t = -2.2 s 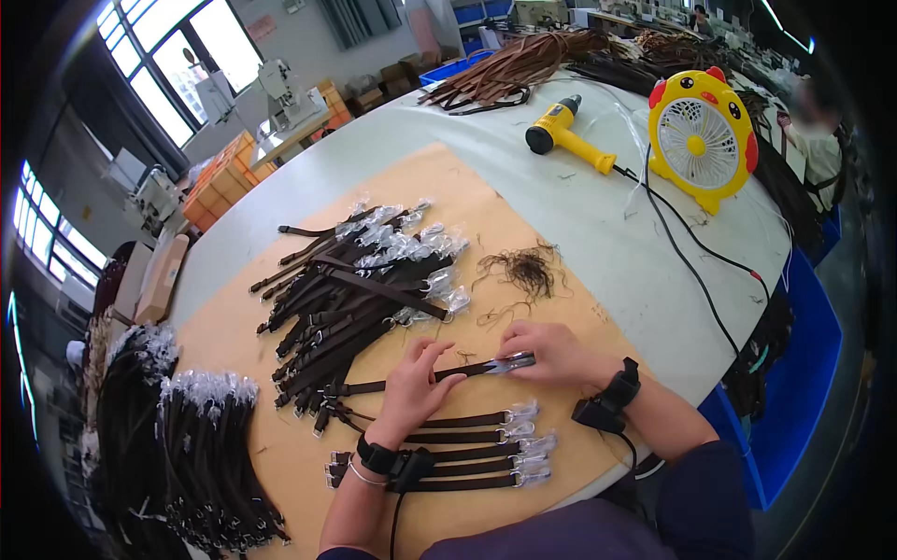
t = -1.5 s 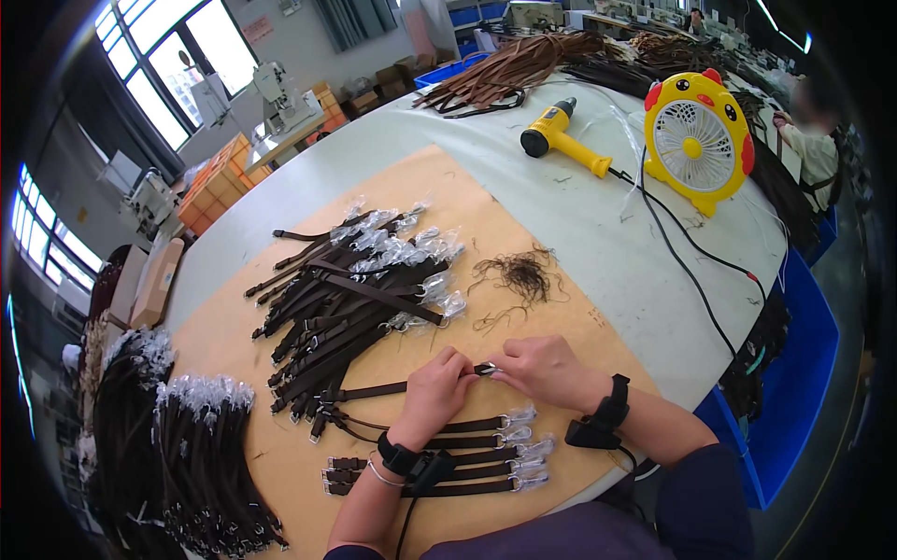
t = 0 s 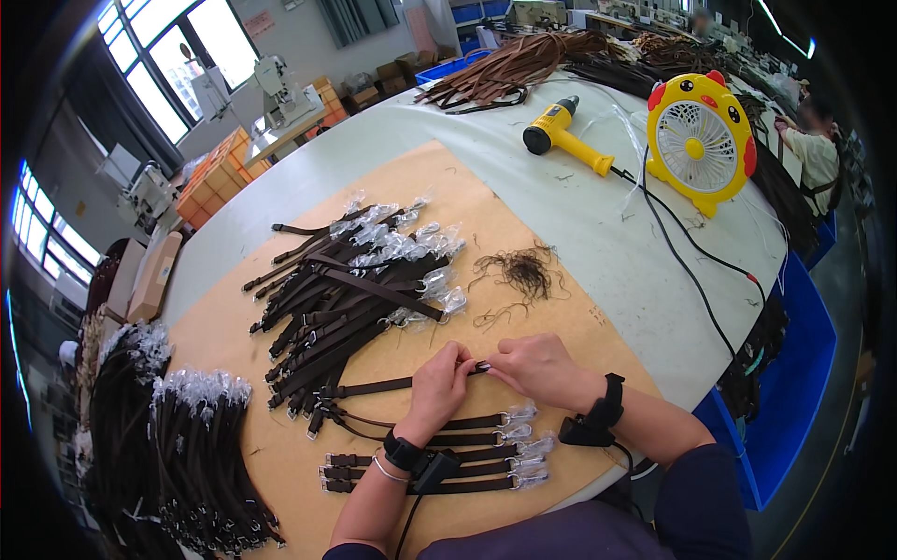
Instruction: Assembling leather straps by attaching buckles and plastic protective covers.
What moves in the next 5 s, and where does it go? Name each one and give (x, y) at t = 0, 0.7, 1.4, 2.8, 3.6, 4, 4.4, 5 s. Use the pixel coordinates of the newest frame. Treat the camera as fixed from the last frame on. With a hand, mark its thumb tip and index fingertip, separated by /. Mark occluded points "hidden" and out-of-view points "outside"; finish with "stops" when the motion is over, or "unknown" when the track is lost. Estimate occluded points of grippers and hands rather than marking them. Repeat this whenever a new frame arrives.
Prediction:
metal thread snips: (484, 367) (509, 359) (512, 398) (500, 349) (513, 326) (511, 331) (469, 348) (454, 343)
dark leather strap with wrapped clasp: (418, 381) (438, 376) (412, 413) (422, 441) stops
right hand: (492, 373)/(503, 369) (501, 373)/(509, 353) (512, 413)/(510, 402) (497, 354)/(489, 343) (507, 329)/(504, 325) (504, 336)/(500, 326) (472, 356)/(473, 349) (456, 353)/(463, 346)

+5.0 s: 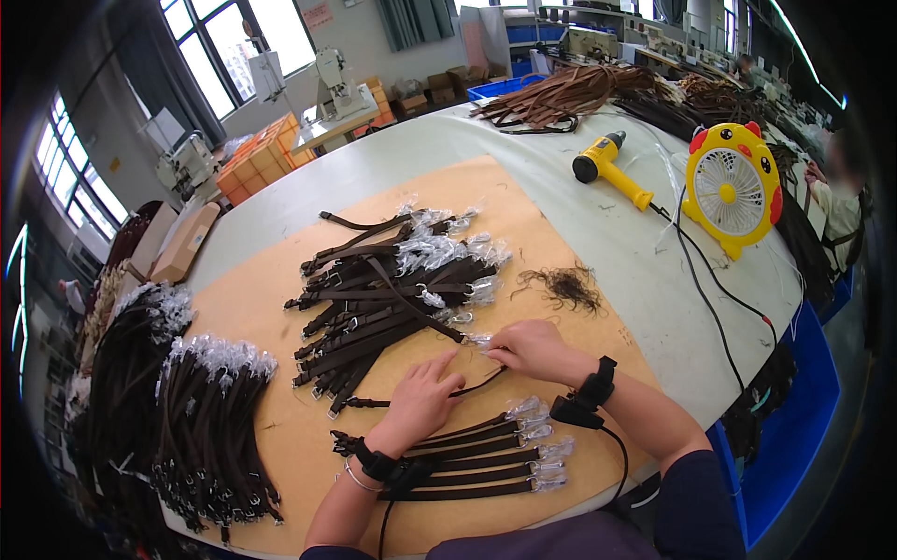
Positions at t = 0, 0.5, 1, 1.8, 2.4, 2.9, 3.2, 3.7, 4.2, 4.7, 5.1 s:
metal thread snips: (489, 347) (539, 354) (538, 346) (508, 368) (510, 369) (528, 345) (513, 370) (507, 370) (507, 369) stops
left hand: (459, 399)/(456, 390) (432, 385)/(429, 382) (492, 373)/(495, 363) (486, 371)/(483, 360) (483, 370)/(479, 357) (498, 378)/(509, 366) (490, 374)/(498, 364) (489, 372)/(491, 370) (489, 368)/(490, 366) unknown
right hand: (491, 356)/(497, 352) (528, 369)/(531, 355) (526, 354)/(529, 342) (515, 379)/(518, 366) (515, 377)/(522, 368) (527, 352)/(526, 336) (519, 376)/(518, 362) stops

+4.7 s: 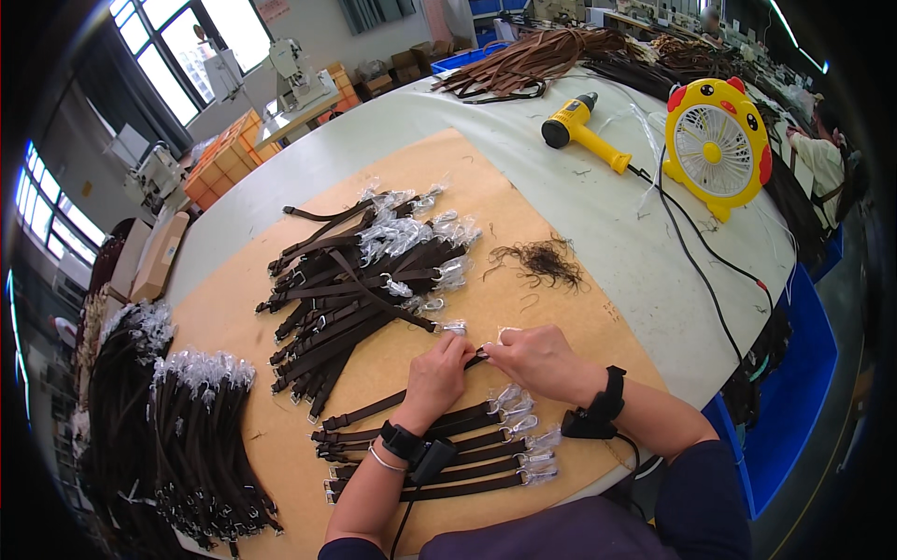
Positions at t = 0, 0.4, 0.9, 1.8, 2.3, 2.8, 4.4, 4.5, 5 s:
metal thread snips: (484, 351) (484, 348) (480, 353) (478, 352) (507, 336) (500, 347) (500, 366) stops
dark leather strap with wrapped clasp: (412, 392) (413, 392) (412, 392) (408, 393) (420, 382) (420, 383) (430, 382) stops
right hand: (496, 363)/(497, 354) (497, 360)/(497, 352) (489, 365)/(493, 355) (489, 361)/(493, 356) (504, 348)/(510, 331) (501, 361)/(503, 346) (512, 376)/(510, 365) stops

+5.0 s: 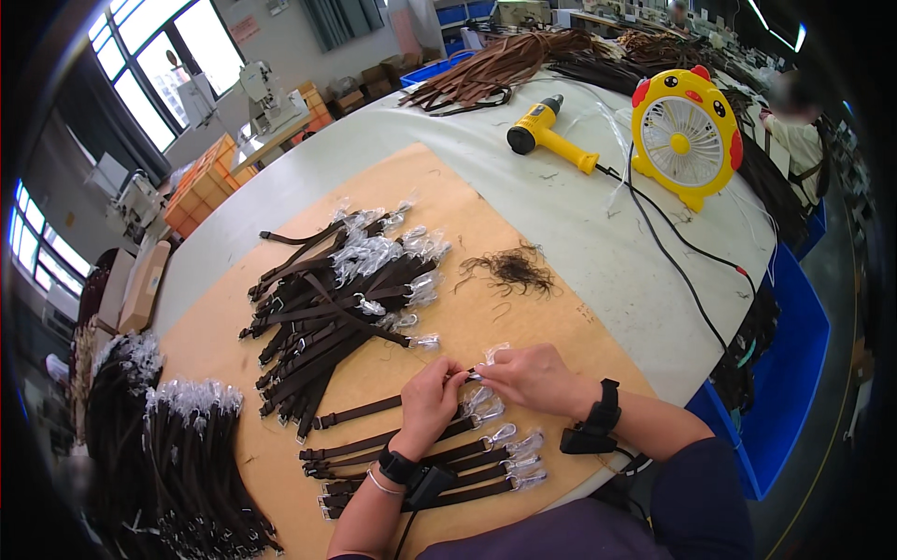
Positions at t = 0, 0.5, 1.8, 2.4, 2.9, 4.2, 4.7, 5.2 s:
metal thread snips: (476, 375) (474, 377) (495, 382) (493, 378) (498, 367) stops
dark leather strap with wrapped clasp: (409, 396) (409, 397) (443, 398) (444, 405) hidden hidden hidden hidden
small bunch of dark leather straps: (444, 463) (444, 463) (444, 463) (444, 463) (459, 420) (209, 472) (223, 464) (223, 464)
left hand: (464, 373)/(457, 373) (457, 370)/(453, 370) (371, 397)/(372, 349) (406, 502)/(396, 433) (377, 483)/(373, 468) (219, 451)/(199, 437) (206, 459)/(193, 455) (238, 452)/(232, 455)
right hand: (486, 383)/(489, 378) (483, 386)/(483, 377) (470, 389)/(477, 377) (469, 386)/(475, 374) (472, 374)/(472, 359) (511, 357)/(508, 352) stops

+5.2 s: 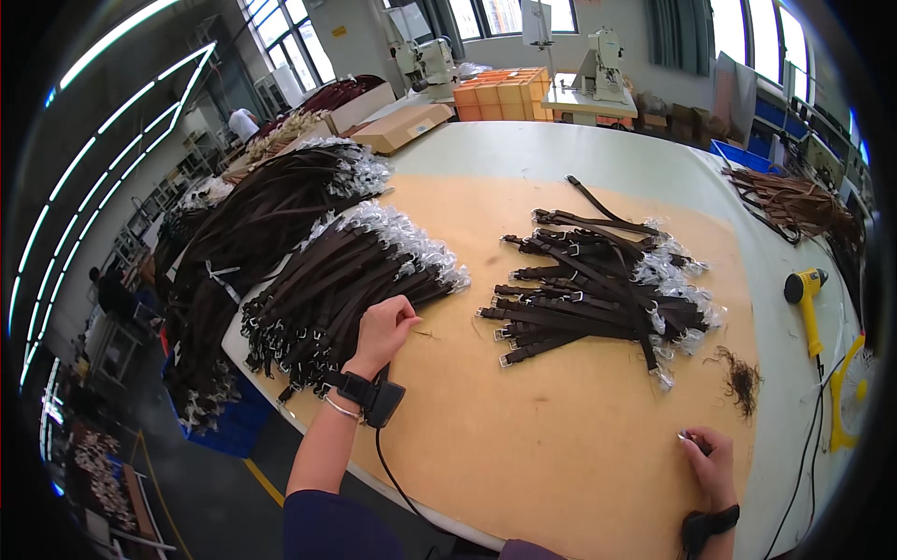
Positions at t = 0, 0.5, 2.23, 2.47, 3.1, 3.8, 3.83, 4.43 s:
metal thread snips: (695, 442) (692, 440) (671, 480) stops
clump of dark thread scraps: (740, 381) (740, 381) (740, 381) (740, 381) (737, 377) (727, 494) (731, 506) outside
left hand: (415, 319)/(406, 316) (494, 421)/(493, 375) (663, 406)/(680, 385) (659, 390)/(672, 367) (669, 393)/(680, 372) (655, 380)/(664, 369) (652, 376)/(661, 367) (644, 359)/(649, 355)
right hand: (685, 445)/(686, 438) (682, 447)/(684, 437) (705, 415)/(715, 394) (677, 458)/(697, 432) (722, 391)/(750, 365) (725, 502)/(719, 501) (728, 515)/(722, 515) outside

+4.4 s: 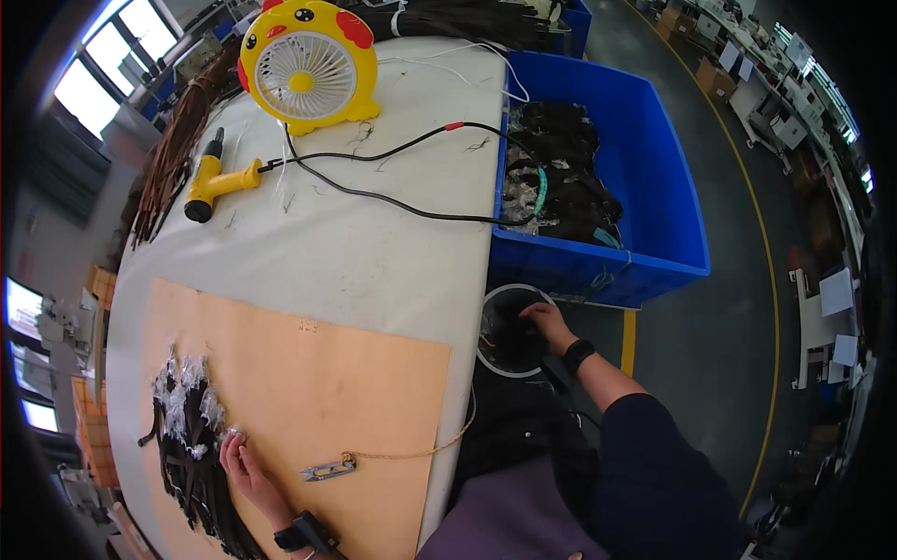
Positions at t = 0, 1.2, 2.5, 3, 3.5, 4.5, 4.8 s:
metal thread snips: (328, 469) (328, 469) (328, 469) (328, 469) (328, 469) (328, 469) (308, 471)
round black waste bin with white rim: (516, 330) (510, 336) (514, 340) (511, 346) (503, 349) (499, 349) hidden
left hand: (239, 450)/(239, 438) (234, 461)/(234, 450) (236, 456)/(241, 452) (237, 461)/(241, 456) (236, 460)/(241, 458) (278, 479)/(268, 472) (240, 552)/(229, 548)
right hand: (527, 314)/(518, 316) (536, 353)/(547, 355) (542, 358)/(547, 356) (545, 360)/(550, 360) (537, 371)/(538, 374) (341, 430)/(322, 411) (339, 437)/(328, 427)

